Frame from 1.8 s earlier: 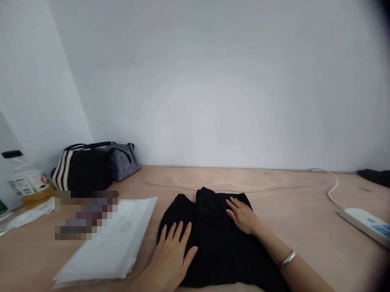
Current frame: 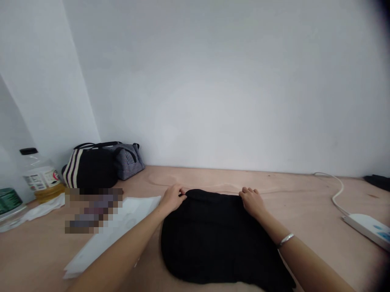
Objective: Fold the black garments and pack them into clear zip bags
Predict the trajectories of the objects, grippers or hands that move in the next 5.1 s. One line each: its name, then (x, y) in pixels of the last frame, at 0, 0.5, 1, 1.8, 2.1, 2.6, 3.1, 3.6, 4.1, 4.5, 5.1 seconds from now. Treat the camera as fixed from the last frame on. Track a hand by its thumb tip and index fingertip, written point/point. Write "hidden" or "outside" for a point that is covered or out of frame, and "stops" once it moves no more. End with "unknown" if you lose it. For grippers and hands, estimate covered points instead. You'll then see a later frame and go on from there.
stack of black balaclavas: (218, 238) (219, 239) (219, 237) (219, 237) (219, 237) (219, 237) (219, 237) (218, 237) (212, 197) (209, 179) (210, 181)
left hand: (184, 196)/(185, 196) (182, 199)/(184, 199) (188, 240)/(194, 225) (195, 236)/(193, 218) unknown
right hand: (246, 197)/(240, 198) (251, 212)/(249, 210) (250, 236)/(254, 237) (228, 198)/(226, 194) (195, 219)/(199, 202) (204, 216)/(200, 205) (211, 224)/(205, 213) (254, 279)/(237, 258) (238, 220)/(224, 207) (227, 194)/(221, 186) (241, 246)/(241, 247)

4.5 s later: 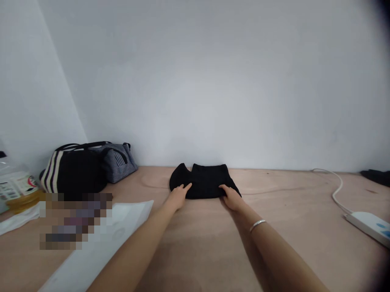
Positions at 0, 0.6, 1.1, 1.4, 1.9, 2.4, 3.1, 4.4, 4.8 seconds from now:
black balaclava: hidden (203, 224) (209, 256) (208, 256) (206, 256) (207, 268) (204, 231) (206, 232) (212, 231)
left hand: (181, 195)/(191, 183) (172, 252)/(179, 251) (197, 266)/(196, 234) (199, 257)/(198, 228) outside unknown
right hand: (225, 197)/(219, 187) (242, 258)/(242, 258) (222, 238)/(221, 213) (222, 247)/(219, 220) outside outside (229, 211)/(223, 207) (195, 243)/(196, 219) (189, 247)/(192, 221)

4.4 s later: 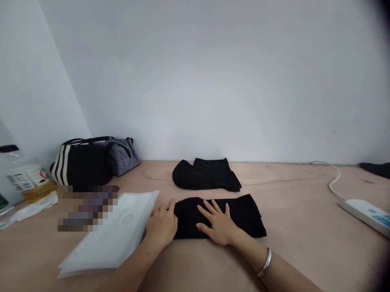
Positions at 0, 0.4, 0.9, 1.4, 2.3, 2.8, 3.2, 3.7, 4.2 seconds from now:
black balaclava: (207, 217) (213, 216) (216, 216) (220, 216) (196, 217) (219, 212) (213, 214) (217, 225) (213, 223)
left hand: (174, 216)/(174, 200) (171, 211)/(174, 196) (198, 208)/(203, 196) (208, 243)/(198, 204) (196, 251)/(176, 207) (201, 218)/(216, 205) (211, 241)/(212, 221) (198, 211)/(197, 201) (205, 228)/(209, 211)
right hand: (198, 225)/(198, 206) (192, 228)/(194, 207) (229, 207)/(227, 197) (239, 216)/(246, 197) (185, 228)/(194, 213) (226, 230)/(208, 213) (230, 233)/(215, 222) (229, 210)/(226, 201) (216, 241)/(208, 218)

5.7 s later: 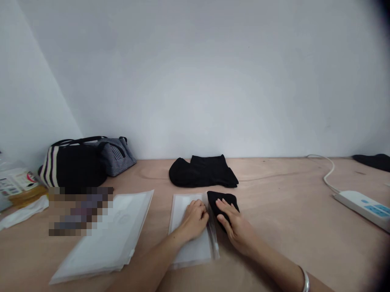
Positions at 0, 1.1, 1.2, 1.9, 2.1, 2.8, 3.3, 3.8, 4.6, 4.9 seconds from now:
black balaclava: (223, 209) (218, 237) (218, 245) (219, 231) (226, 216) (222, 217) (218, 217) (218, 210) (216, 226) (214, 253)
clear zip bag with logo: (193, 230) (186, 219) (192, 216) (188, 212) (188, 219) (186, 221) (184, 220) (184, 220) (184, 218) (202, 214)
left hand: (205, 212)/(207, 219) (210, 218)/(214, 222) (210, 220)/(214, 223) (201, 233)/(206, 221) (208, 221)/(210, 221) (208, 212)/(206, 222) (204, 214)/(205, 223) (201, 212)/(205, 220) (204, 212)/(207, 220) (208, 227)/(213, 230)
right hand: (219, 218)/(215, 203) (209, 224)/(210, 210) (212, 233)/(213, 214) (235, 238)/(216, 218) (239, 210)/(224, 202) (218, 209)/(223, 201) (217, 246)/(208, 214) (211, 212)/(207, 205) (200, 228)/(196, 218) (230, 274)/(217, 237)

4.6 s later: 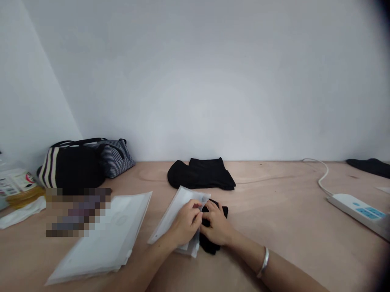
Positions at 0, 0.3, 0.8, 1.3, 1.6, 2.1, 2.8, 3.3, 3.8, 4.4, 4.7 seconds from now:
black balaclava: (213, 227) (211, 254) (210, 255) (209, 241) (206, 231) (206, 225) (203, 218) (204, 215) (205, 213) (205, 216) (205, 216)
clear zip bag with logo: (182, 220) (199, 216) (204, 216) (199, 213) (200, 213) (202, 217) (203, 216) stops
left hand: (201, 214)/(204, 222) (205, 228)/(210, 231) (202, 279)/(210, 230) (200, 247)/(207, 225) (200, 237)/(206, 224) (194, 236)/(207, 232) (189, 237)/(201, 223) (171, 234)/(176, 240) (175, 230)/(174, 240) (205, 217)/(204, 201) (204, 219)/(203, 203)
right hand: (197, 229)/(193, 220) (225, 273)/(213, 238) (228, 283)/(210, 229) (227, 265)/(212, 222) (221, 235)/(212, 223) (223, 228)/(218, 232) (220, 227)/(222, 225) (177, 241)/(179, 238) (235, 234)/(237, 240) (205, 222)/(201, 201) (205, 225)/(202, 203)

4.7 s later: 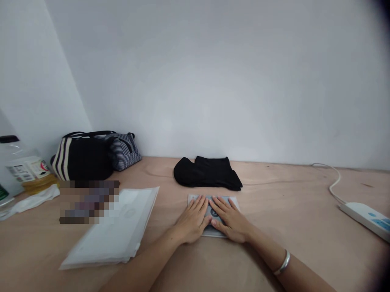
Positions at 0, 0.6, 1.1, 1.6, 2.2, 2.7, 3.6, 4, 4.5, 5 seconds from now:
black balaclava: (213, 215) (220, 216) (280, 214) (283, 209) stops
black balaclava: hidden hidden hidden (209, 175) (208, 173) (215, 217) (212, 229) (216, 241) (213, 213) (210, 215)
clear zip bag with logo: (213, 215) (220, 216) (281, 215) (285, 210) stops
left hand: (212, 217)/(211, 201) (190, 194)/(195, 193) (206, 210)/(205, 203) (195, 190)/(197, 185) (189, 174)/(189, 175) (196, 222)/(201, 212) (174, 267)/(180, 263) (168, 255)/(166, 268) (190, 190)/(190, 189) (200, 216)/(196, 200)
right hand: (213, 223)/(210, 201) (209, 242)/(199, 218) (250, 204)/(254, 195) (233, 188)/(231, 185) (231, 183)/(228, 183) (228, 221)/(225, 213) (251, 282)/(251, 267) (284, 276)/(263, 268) (243, 198)/(236, 195) (218, 221)/(217, 203)

